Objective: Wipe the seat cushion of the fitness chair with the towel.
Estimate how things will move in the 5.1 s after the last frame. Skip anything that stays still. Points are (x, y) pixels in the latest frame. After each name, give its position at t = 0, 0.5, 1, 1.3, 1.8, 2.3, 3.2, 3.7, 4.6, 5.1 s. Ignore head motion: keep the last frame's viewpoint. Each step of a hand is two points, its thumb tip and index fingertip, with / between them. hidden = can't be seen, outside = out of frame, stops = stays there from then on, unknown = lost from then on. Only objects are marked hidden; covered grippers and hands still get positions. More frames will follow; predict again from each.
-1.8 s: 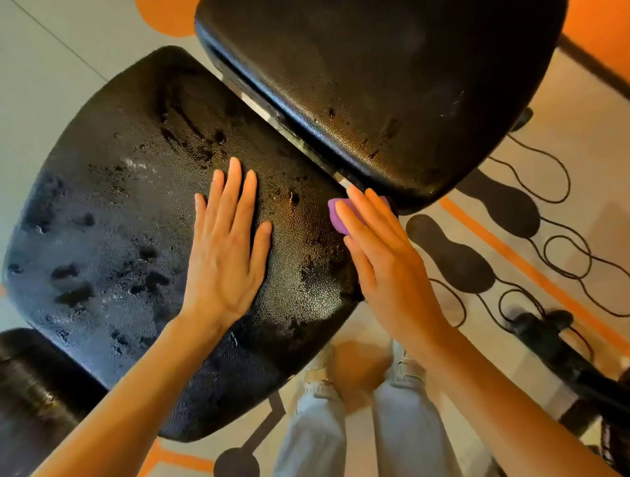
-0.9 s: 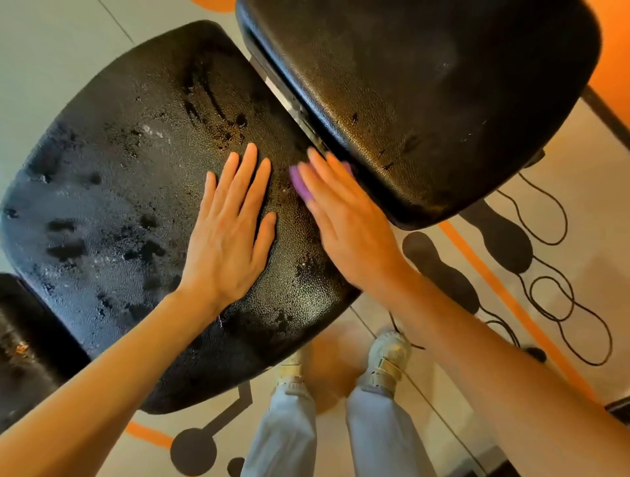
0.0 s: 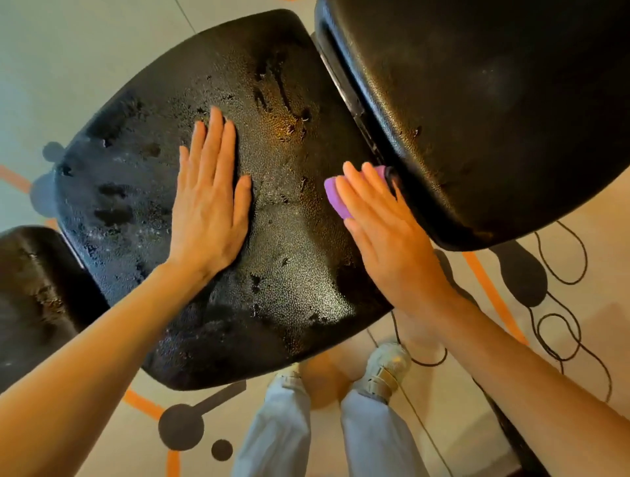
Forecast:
purple folded towel: (345, 197) (352, 257) (304, 194) (331, 244) (308, 101) (274, 28) (284, 152) (245, 96) (180, 40) (134, 78)
left hand: (245, 172)/(225, 120) (243, 171)/(222, 118) (244, 171)/(222, 118) (244, 171)/(221, 118) (246, 171)/(219, 118) (244, 175)/(222, 121) (243, 175)/(222, 123) (241, 172)/(207, 114) (136, 199)/(95, 163) (138, 199)/(96, 161)
right hand: (355, 219)/(348, 180) (363, 280)/(346, 241) (311, 206)/(295, 170) (346, 263)/(323, 224) (309, 100)/(310, 59) (271, 27)/outside (286, 169)/(268, 126) (248, 111)/(235, 68) (169, 30)/(187, 58) (88, 81)/(114, 97)

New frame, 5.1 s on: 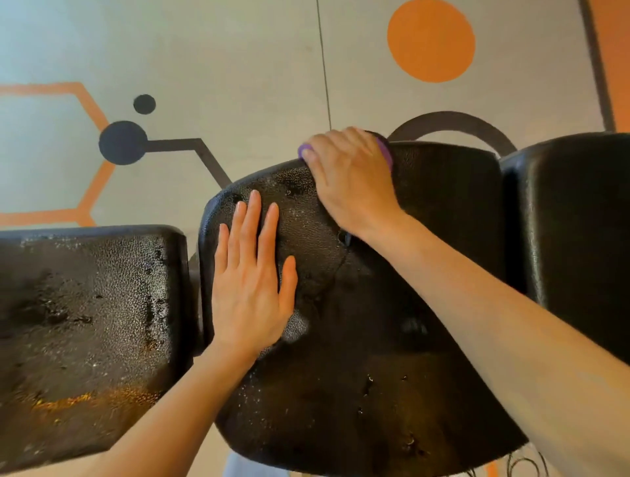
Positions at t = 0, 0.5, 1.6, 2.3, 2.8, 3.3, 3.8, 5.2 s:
purple folded towel: (345, 152) (370, 160) (383, 165) (346, 177) (322, 205) (330, 302) (346, 284) (361, 429)
left hand: (289, 253)/(267, 202) (288, 253)/(266, 203) (287, 253)/(266, 203) (287, 253)/(266, 203) (286, 253)/(267, 203) (283, 253)/(264, 205) (288, 276)/(275, 225) (280, 361)/(270, 312)
right hand: (311, 143)/(310, 153) (346, 177)/(345, 141) (378, 186)/(386, 141) (340, 196)/(344, 153) (322, 230)/(321, 186) (331, 328)/(326, 282) (345, 305)/(345, 262) (352, 453)/(369, 406)

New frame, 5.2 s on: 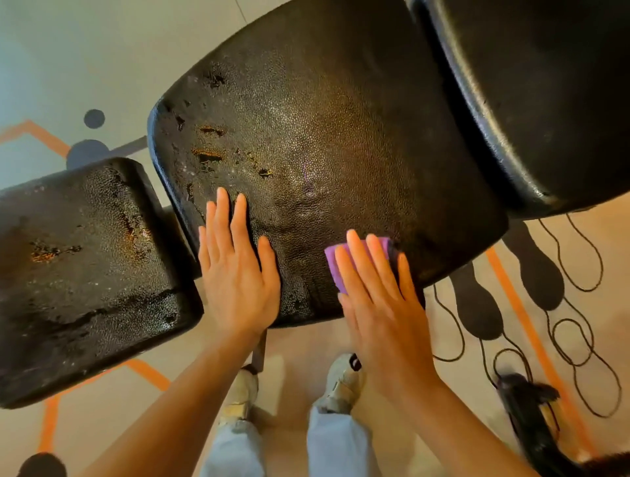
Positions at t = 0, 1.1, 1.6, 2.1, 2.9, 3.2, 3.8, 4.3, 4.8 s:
purple folded towel: (349, 266) (409, 217) (348, 230) (332, 210) (238, 261) (237, 278) (200, 236) (234, 288) (223, 242)
left hand: (259, 236)/(236, 197) (257, 238)/(233, 199) (259, 236)/(234, 197) (200, 249)/(184, 201) (140, 260)/(121, 216) (140, 260)/(119, 217) stops
right hand: (349, 289)/(349, 243) (405, 233)/(417, 192) (350, 251)/(349, 208) (330, 230)/(330, 188) (246, 288)/(234, 246) (243, 301)/(232, 262) (208, 267)/(190, 234) (240, 312)/(219, 276) (230, 261)/(215, 224)

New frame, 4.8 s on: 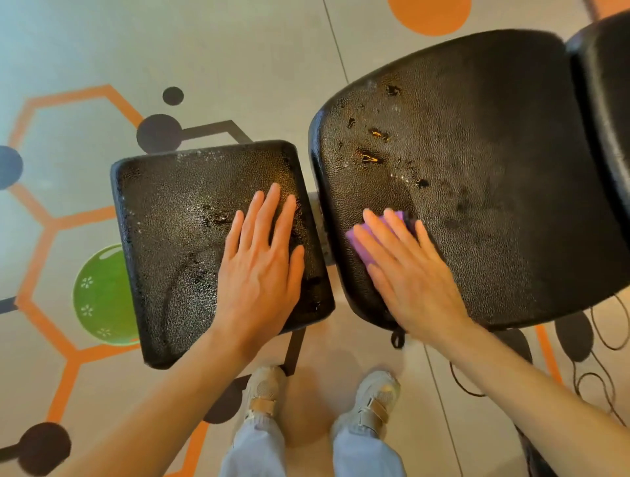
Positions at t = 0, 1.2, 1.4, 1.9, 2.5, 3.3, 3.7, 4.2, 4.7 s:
purple folded towel: (371, 241) (335, 171) (344, 93) (389, 188) (404, 69) (322, 118) (354, 146) (486, 271) (583, 353)
left hand: (296, 244)/(285, 196) (279, 198)/(264, 153) (281, 199)/(265, 153) (280, 200)/(263, 155) (281, 200)/(264, 157) (280, 199)/(263, 155) (281, 198)/(268, 154) (389, 297)/(404, 252) (476, 338)/(508, 308)
right hand: (376, 261)/(365, 223) (336, 195)/(327, 154) (343, 110)/(347, 70) (385, 206)/(388, 162) (400, 76)/(405, 47) (323, 130)/(312, 123) (367, 166)/(354, 132) (481, 293)/(494, 256) (574, 357)/(617, 348)

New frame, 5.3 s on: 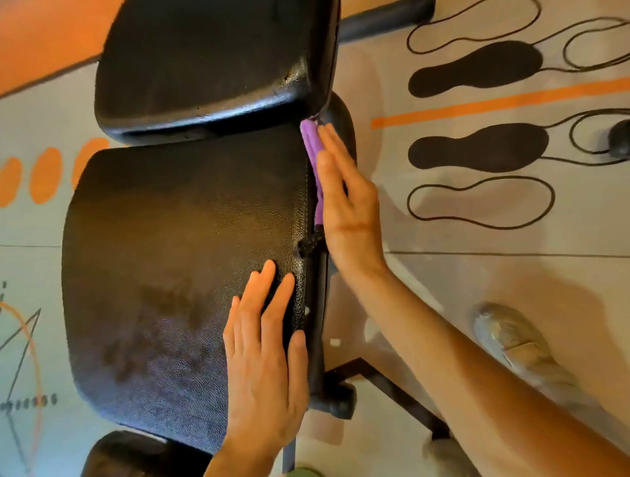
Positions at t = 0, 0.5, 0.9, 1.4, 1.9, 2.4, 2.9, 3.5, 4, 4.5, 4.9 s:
purple folded towel: (315, 167) (311, 223) (314, 255) (320, 168) (321, 174) (311, 324) (315, 234) (292, 350) (277, 464) (279, 418) (289, 395)
left hand: (295, 326)/(288, 273) (297, 323)/(287, 273) (298, 329)/(288, 274) (298, 322)/(288, 274) (272, 355)/(258, 304) (260, 371)/(258, 320) (264, 372)/(259, 323) (262, 375)/(258, 323) (247, 432)/(247, 378) (241, 451)/(240, 395) (238, 452)/(239, 393)
right hand: (325, 156)/(325, 125) (313, 228)/(320, 182) (318, 255)/(327, 205) (322, 165)/(323, 135) (324, 171)/(328, 141) (311, 314)/(322, 266) (315, 234)/(327, 195) (288, 370)/(311, 320) (283, 459)/(305, 410) (277, 424)/(307, 382) (288, 398)/(322, 357)

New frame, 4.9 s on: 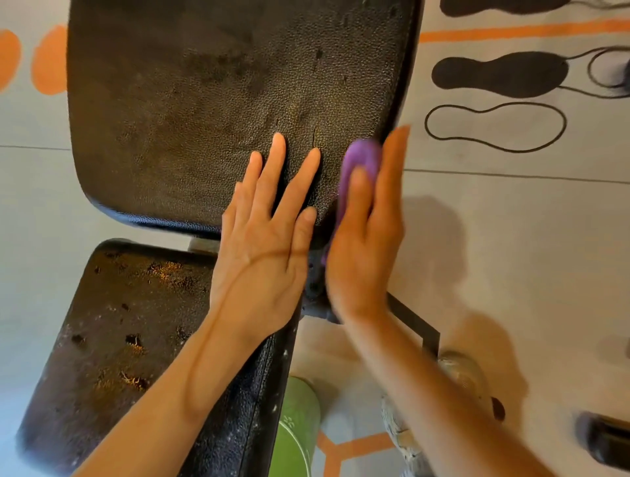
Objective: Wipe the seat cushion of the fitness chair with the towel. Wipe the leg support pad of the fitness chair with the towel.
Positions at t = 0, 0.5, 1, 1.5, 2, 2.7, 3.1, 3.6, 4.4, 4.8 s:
purple folded towel: (354, 179) (394, 90) (294, 234) (224, 298) (248, 315) (169, 284) (142, 282) (187, 297) (146, 297) (140, 311)
left hand: (308, 207)/(311, 149) (303, 205)/(303, 147) (182, 303)/(172, 248) (149, 398)/(120, 349) (154, 395)/(125, 348) (157, 393)/(131, 346) (158, 392)/(133, 347) (98, 414)/(65, 376) stops
right hand: (362, 167)/(399, 137) (397, 90)/(432, 60) (303, 230)/(283, 172) (222, 299)/(188, 271) (254, 339)/(228, 299) (174, 290)/(152, 261) (144, 296)/(108, 259) (210, 326)/(182, 287) (164, 321)/(136, 286) (152, 337)/(130, 297)

